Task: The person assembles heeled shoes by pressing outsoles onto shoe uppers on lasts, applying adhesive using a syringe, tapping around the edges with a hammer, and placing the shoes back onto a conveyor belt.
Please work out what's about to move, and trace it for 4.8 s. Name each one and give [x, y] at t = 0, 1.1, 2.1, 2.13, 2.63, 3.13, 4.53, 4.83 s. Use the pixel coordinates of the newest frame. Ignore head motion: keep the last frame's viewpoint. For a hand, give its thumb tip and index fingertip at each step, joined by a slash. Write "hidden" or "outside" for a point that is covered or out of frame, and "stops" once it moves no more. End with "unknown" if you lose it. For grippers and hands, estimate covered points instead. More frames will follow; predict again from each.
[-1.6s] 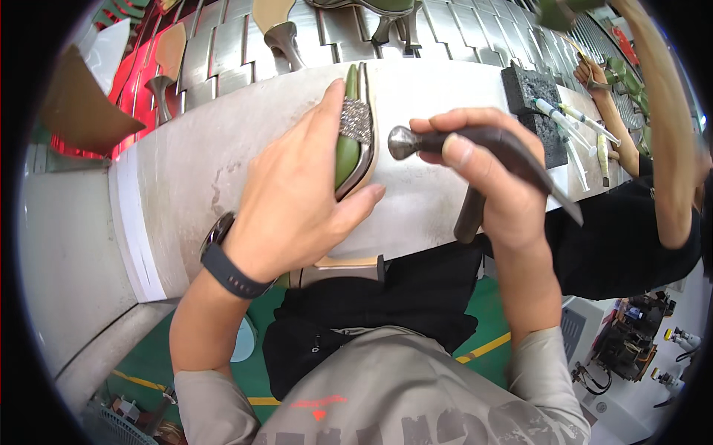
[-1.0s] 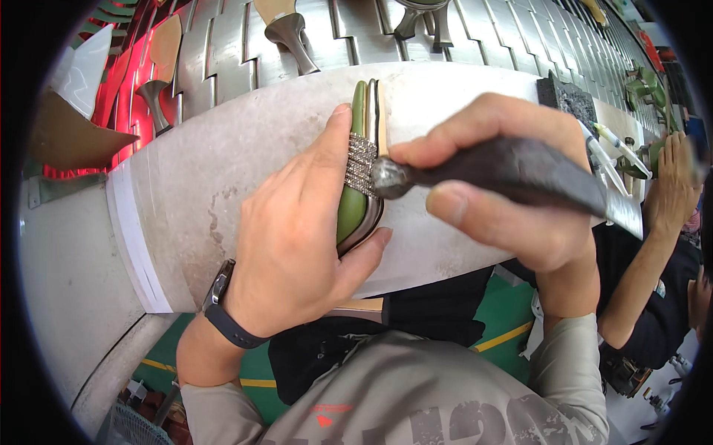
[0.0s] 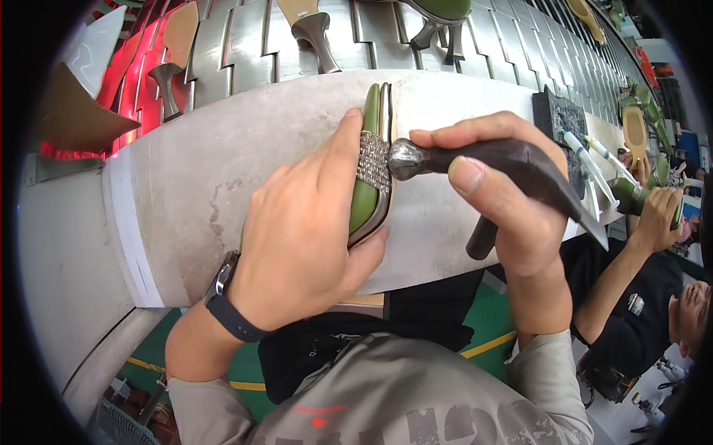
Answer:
dark metal cobbler's hammer: [510, 169] outside [440, 372] [437, 372] [421, 403] [449, 355] [409, 191] [369, 183]
silver heeled shoe on green last: [368, 198] [434, 376] [301, 260] [300, 255] [293, 256] [298, 244] [294, 242] [307, 257]
left hand: [367, 220]/[359, 101] [489, 327]/[614, 230] [383, 296]/[335, 301] [383, 291]/[335, 297] [370, 304]/[340, 296] [348, 308]/[345, 305] [351, 314]/[356, 309] [307, 252]/[273, 158]
right hand: [463, 167]/[441, 132] outside/[590, 428] [400, 368]/[405, 348] [399, 366]/[404, 347] [378, 389]/[381, 372] [402, 355]/[405, 316] [339, 207]/[338, 185] [360, 153]/[349, 139]

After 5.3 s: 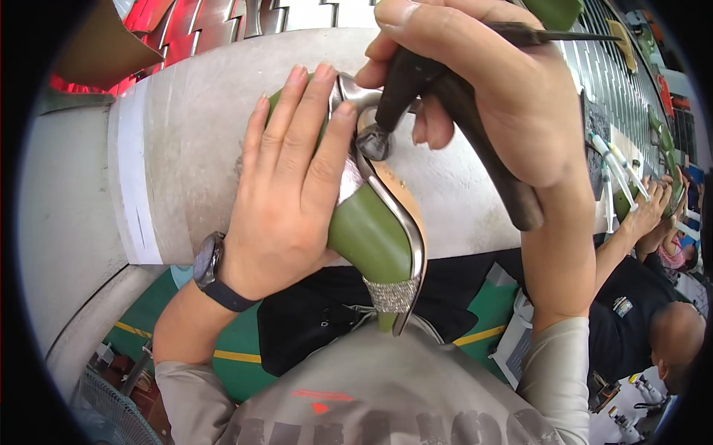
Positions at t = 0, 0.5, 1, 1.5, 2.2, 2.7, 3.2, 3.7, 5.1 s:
dark metal cobbler's hammer: [446, 83] [472, 129] [594, 329] [517, 181] [530, 195] stops
silver heeled shoe on green last: [362, 211] [370, 213] [387, 228] [402, 243] outside outside stops
tan outsole with silver heel: hidden hidden hidden outside outside outside [435, 35] [433, 33] [431, 99]
silver shoe upper on green last: hidden hidden hidden hidden outside outside outside outside [246, 151]
left hand: [356, 200]/[352, 90] [348, 196]/[358, 89] [382, 224]/[432, 194] [391, 202]/[443, 152] [446, 94]/[424, 51] [420, 73]/[418, 27] unknown
right hand: [407, 1]/[383, 48] [428, 43]/[408, 100] [633, 316]/[595, 286] [516, 217]/[530, 170] outside [521, 22]/[513, 25] [526, 80]/[498, 55] [497, 94]/[492, 63] [453, 125]/[435, 174]

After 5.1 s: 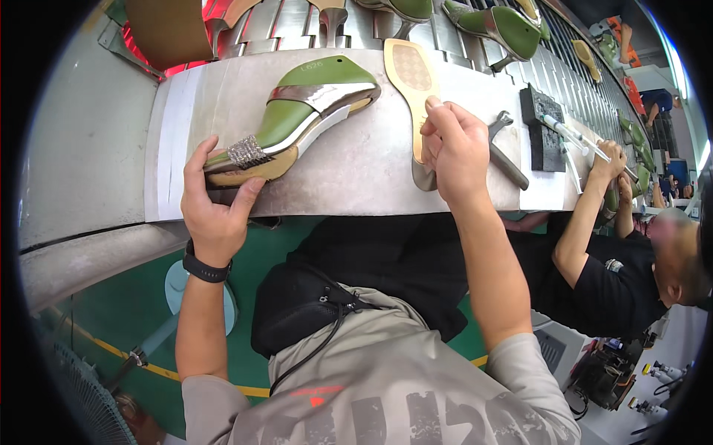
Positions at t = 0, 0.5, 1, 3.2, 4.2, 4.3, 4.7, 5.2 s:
tan outsole with silver heel: [418, 100] [418, 97] [424, 230] [443, 202] [405, 266] [384, 280] [340, 284] [290, 251]
silver shoe upper on green last: [295, 120] [268, 78] [363, 89] [390, 180] [415, 208] [391, 213] [370, 208] [334, 197]
left hand: [258, 175]/[214, 134] [215, 33]/[205, 13] outside outside/[501, 67] [396, 310]/[435, 173] [364, 314]/[393, 209] [362, 252]/[293, 211] [328, 211]/[273, 123]
right hand: [431, 95]/[424, 128] [427, 140]/[438, 131] [431, 253]/[422, 242] [487, 217]/[425, 217] [427, 294]/[404, 286] [399, 306]/[396, 298] [355, 320]/[375, 315] [345, 288]/[350, 280]

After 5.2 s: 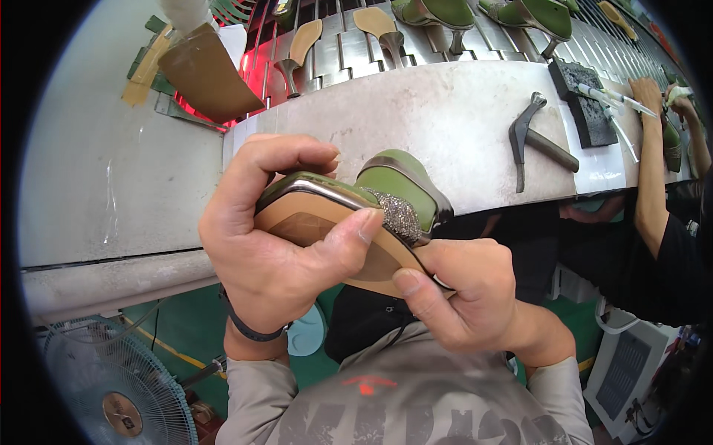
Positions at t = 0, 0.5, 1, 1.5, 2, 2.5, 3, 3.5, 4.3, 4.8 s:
tan outsole with silver heel: [362, 250] [421, 148] [446, 108] [461, 133] [457, 176] [453, 230] [415, 210] [402, 205] [442, 166] [436, 166]
silver shoe upper on green last: [384, 200] [412, 199] [410, 136] [421, 153] [422, 186] [411, 198] [387, 194] [379, 198] [415, 176] [411, 179]
left hand: [367, 207]/[320, 153] [333, 12]/[377, 4] outside outside/[464, 3] [340, 91]/[393, 99] [368, 105]/[427, 126] [315, 128]/[419, 132] [310, 136]/[416, 136] [412, 67]/[434, 78] [404, 71]/[432, 81]
right hand: [396, 272]/[402, 266] [456, 129]/[440, 161] [464, 111]/[446, 136] [460, 112]/[484, 60] [516, 224]/[512, 197] [481, 262]/[491, 237] [439, 223]/[440, 194] [429, 203]/[417, 179] [434, 126]/[449, 118] [411, 129]/[440, 153]

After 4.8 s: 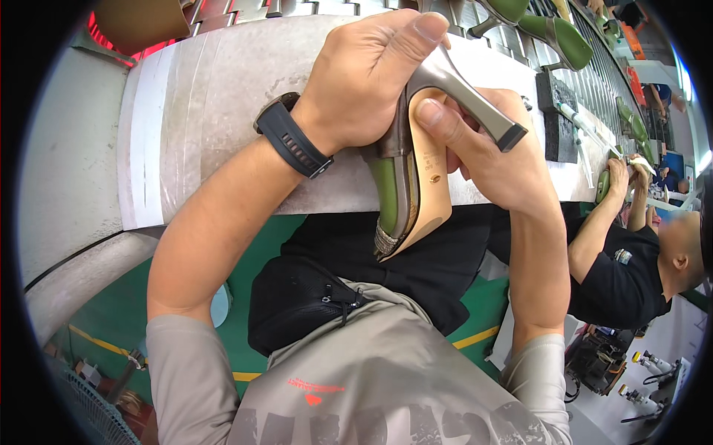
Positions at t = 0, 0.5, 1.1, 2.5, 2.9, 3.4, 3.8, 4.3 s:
tan outsole with silver heel: [430, 156] [434, 159] [435, 164] [384, 182] [382, 177] [411, 173] [451, 255] [442, 274]
silver shoe upper on green last: [391, 165] [395, 166] [395, 176] [387, 141] [396, 133] [415, 129] [422, 235] [414, 256]
left hand: [438, 24]/[445, 48] [437, 22]/[450, 45] [454, 31]/[454, 49] [413, 172]/[380, 120] [366, 165]/[377, 148] [404, 102]/[395, 81] [446, 219]/[425, 201] [436, 262]/[419, 217]
right hand: [416, 101]/[431, 137] [424, 136]/[456, 150] [419, 159]/[451, 158] [402, 169]/[431, 163] [403, 175]/[425, 154] [462, 204]/[481, 197] [436, 291]/[390, 252] [405, 310]/[389, 288]

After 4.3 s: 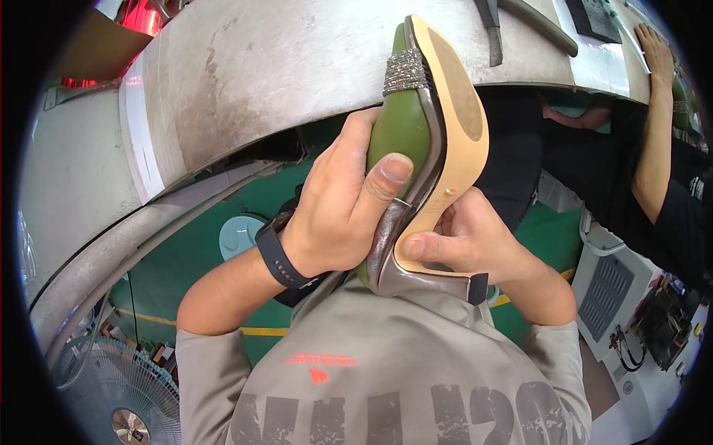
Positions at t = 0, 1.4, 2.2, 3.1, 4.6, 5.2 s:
dark metal cobbler's hammer: [501, 11] [501, 11] [501, 11] [501, 11] outside outside
tan outsole with silver heel: [448, 184] [468, 181] [357, 50] [337, 92] [306, 101] [302, 122]
silver shoe upper on green last: [401, 161] [423, 154] [326, 17] [356, 22] [380, 24] [379, 26]
left hand: [409, 157]/[403, 112] [431, 245]/[412, 93] [327, 57]/outside [357, 59]/outside [386, 51]/outside [382, 52]/outside
right hand: [400, 237]/[390, 211] [434, 211]/[403, 182] [423, 41]/outside [511, 7]/outside outside [458, 0]/outside

